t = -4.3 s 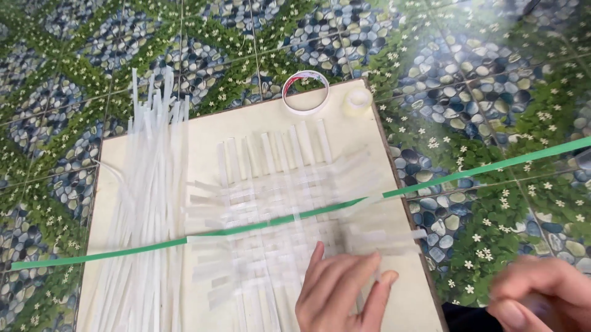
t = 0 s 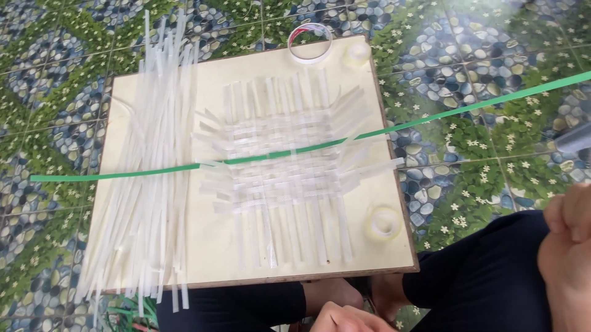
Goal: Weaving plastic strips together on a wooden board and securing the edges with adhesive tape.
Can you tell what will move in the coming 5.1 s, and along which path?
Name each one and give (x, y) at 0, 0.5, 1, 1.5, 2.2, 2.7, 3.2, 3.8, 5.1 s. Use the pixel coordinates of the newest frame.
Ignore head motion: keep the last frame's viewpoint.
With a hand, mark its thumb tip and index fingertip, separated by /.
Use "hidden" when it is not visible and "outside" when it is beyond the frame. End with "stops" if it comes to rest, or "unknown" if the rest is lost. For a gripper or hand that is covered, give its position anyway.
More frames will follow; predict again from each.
woven white plastic mat with green strip: (283, 159) (283, 159) (283, 159) (283, 159) (283, 159) (262, 168) (259, 169) (261, 172) (265, 173)
right hand: outside/(588, 228) (569, 169)/(537, 194) (479, 194)/(472, 190) (376, 257)/(381, 206) (399, 198)/(395, 189) (344, 201)/(351, 194) (346, 204)/(350, 195) (361, 183)/(349, 163) (363, 187)/(353, 183)

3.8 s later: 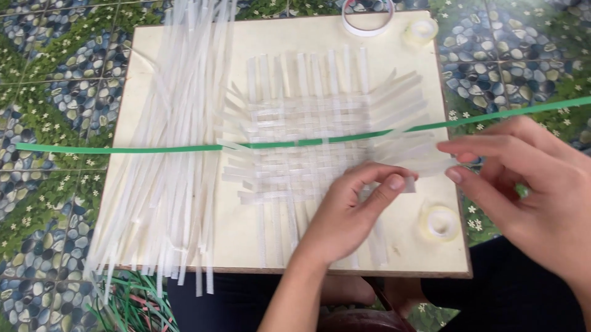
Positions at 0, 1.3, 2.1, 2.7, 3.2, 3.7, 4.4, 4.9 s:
left hand: (401, 179)/(414, 179) (408, 187)/(413, 186) (409, 182)/(412, 184) (405, 184)/(408, 184) (402, 187)/(410, 191) (403, 187)/(408, 181) (409, 182)/(412, 181) (412, 186)/(413, 182)
right hand: (454, 168)/(443, 144) (448, 174)/(436, 169) (428, 205)/(418, 205) (454, 262)/(444, 217) (437, 187)/(430, 169) (429, 191)/(428, 186) (438, 221)/(421, 187) (437, 226)/(424, 194)

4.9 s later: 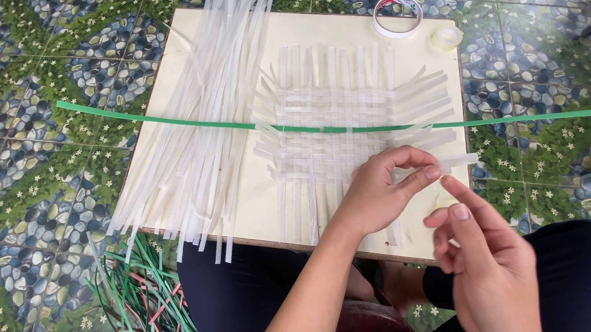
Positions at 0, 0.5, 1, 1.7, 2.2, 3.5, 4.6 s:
left hand: (438, 170)/(437, 169) (442, 178)/(441, 177) (448, 180)/(447, 171) (438, 167)/(435, 164) (444, 187)/(450, 184) (449, 180)/(448, 167) (461, 175)/(447, 148)
right hand: (459, 208)/(446, 181) (484, 183)/(505, 148) (452, 190)/(449, 176) (455, 183)/(455, 168) (464, 175)/(453, 167) (476, 188)/(451, 170) (495, 194)/(483, 182)

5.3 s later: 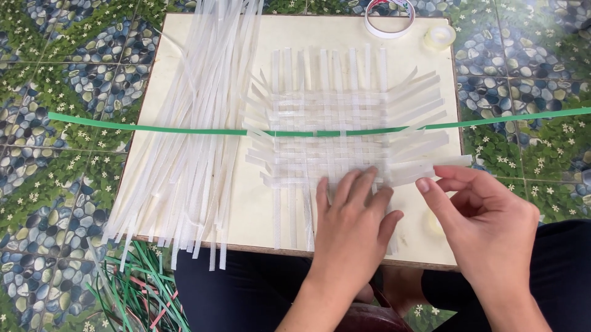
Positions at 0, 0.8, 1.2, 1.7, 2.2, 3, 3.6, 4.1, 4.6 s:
clear adhesive tape roll: (440, 222) (440, 222) (440, 222) (440, 222) (440, 222) (440, 222) (440, 222) (467, 222) (475, 242)
left hand: (400, 214)/(387, 191) (407, 219)/(397, 199) (400, 223)/(399, 199) (345, 181)/(338, 158) (321, 190)/(323, 147) (374, 192)/(338, 144) (366, 196)/(351, 148) (370, 197)/(351, 151) (464, 232)/(464, 210)
right hand: (425, 182)/(435, 176) (442, 166)/(449, 189) (439, 172)/(452, 187) (432, 232)/(415, 235) (347, 221)/(357, 175) (396, 234)/(389, 206) (379, 243)/(380, 207) (474, 233)/(480, 200) (503, 261)/(498, 211)

